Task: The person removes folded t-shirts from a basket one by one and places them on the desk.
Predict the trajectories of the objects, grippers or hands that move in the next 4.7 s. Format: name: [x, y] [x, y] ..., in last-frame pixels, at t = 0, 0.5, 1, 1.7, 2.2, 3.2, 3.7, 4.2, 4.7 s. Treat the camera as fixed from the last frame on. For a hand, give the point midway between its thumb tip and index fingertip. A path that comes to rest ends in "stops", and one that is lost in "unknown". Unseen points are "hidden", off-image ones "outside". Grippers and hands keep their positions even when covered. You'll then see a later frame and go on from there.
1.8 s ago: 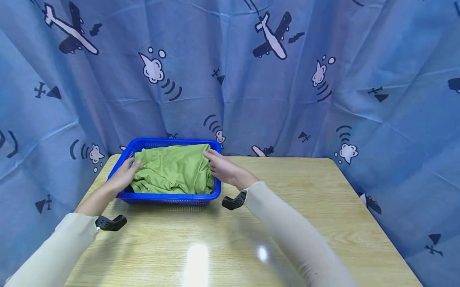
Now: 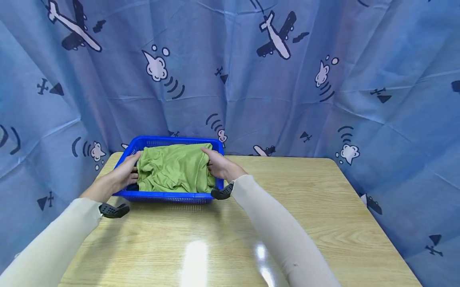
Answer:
folded light green t-shirt: [175, 168] [176, 169] [176, 169] [176, 168] [177, 164] [179, 156] [185, 159] [190, 156] [203, 155]
left hand: [146, 152] [155, 152] [165, 165] [169, 159] [163, 150] [161, 136] [167, 139] [171, 136] [182, 138]
right hand: [209, 150] [211, 149] [199, 158] [200, 158] [204, 150] [212, 143] [217, 148] [223, 140] [236, 138]

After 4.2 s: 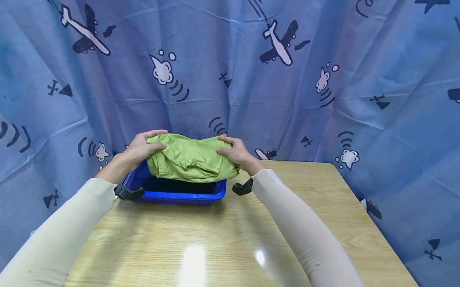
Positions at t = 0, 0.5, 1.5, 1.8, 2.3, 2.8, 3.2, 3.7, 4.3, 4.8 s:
folded light green t-shirt: [193, 158] [206, 156] [232, 153] [238, 152] [251, 152] [262, 154] [271, 159] [273, 163] [268, 165] [264, 171]
left hand: [175, 138] [187, 139] [211, 137] [219, 136] [231, 137] [244, 140] [253, 146] [256, 149] [253, 152] [250, 157]
right hand: [225, 143] [238, 140] [263, 135] [269, 134] [280, 134] [290, 135] [297, 140] [299, 146] [294, 150] [289, 157]

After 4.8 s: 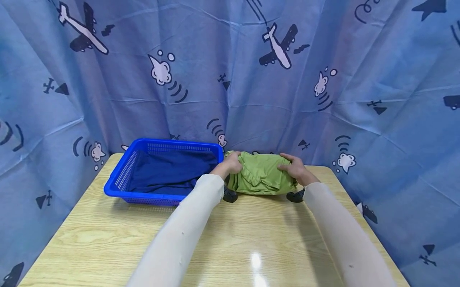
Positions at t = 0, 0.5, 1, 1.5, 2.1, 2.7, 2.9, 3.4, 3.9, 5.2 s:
left hand: [248, 159] [249, 161] [251, 164] [249, 157] [249, 154] [259, 158] [257, 160] [247, 163] [235, 158] [200, 151]
right hand: [287, 160] [285, 161] [285, 162] [285, 163] [287, 165] [283, 160] [279, 159] [266, 157] [249, 156] [216, 158]

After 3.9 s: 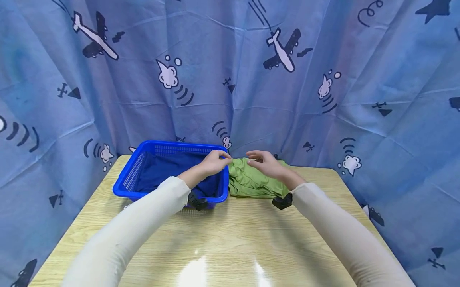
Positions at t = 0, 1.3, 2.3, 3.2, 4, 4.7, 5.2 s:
left hand: [239, 160] [206, 153] [168, 160] [163, 165] stops
right hand: [253, 157] [221, 159] [213, 160] [215, 167] [215, 161] [213, 165] [215, 158]

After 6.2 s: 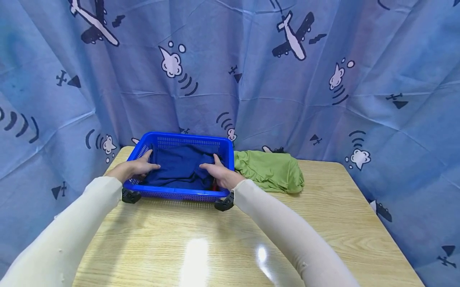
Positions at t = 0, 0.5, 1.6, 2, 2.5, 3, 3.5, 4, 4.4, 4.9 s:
left hand: [164, 158] [175, 155] [180, 160] [177, 160] [170, 151] [169, 145] [172, 149] [174, 146] [172, 152] [173, 145]
right hand: [214, 160] [210, 161] [204, 166] [208, 165] [210, 158] [212, 154] [211, 165] [207, 157] [210, 162] [219, 149]

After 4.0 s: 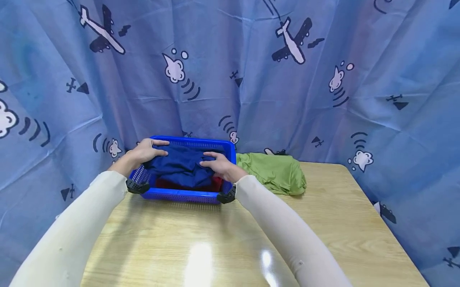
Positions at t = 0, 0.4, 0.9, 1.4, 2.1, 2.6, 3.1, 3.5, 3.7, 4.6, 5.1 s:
folded navy blue t-shirt: [183, 166] [185, 168] [188, 161] [199, 156] [214, 153] [225, 151] [236, 149] [249, 149] [254, 150] [273, 154] [287, 156]
left hand: [177, 148] [175, 154] [176, 148] [183, 146] [197, 145] [207, 143] [219, 142] [231, 142] [236, 143] [256, 149] [270, 153]
right hand: [210, 159] [213, 164] [221, 151] [232, 146] [247, 143] [259, 141] [271, 140] [282, 140] [287, 141] [305, 144] [318, 145]

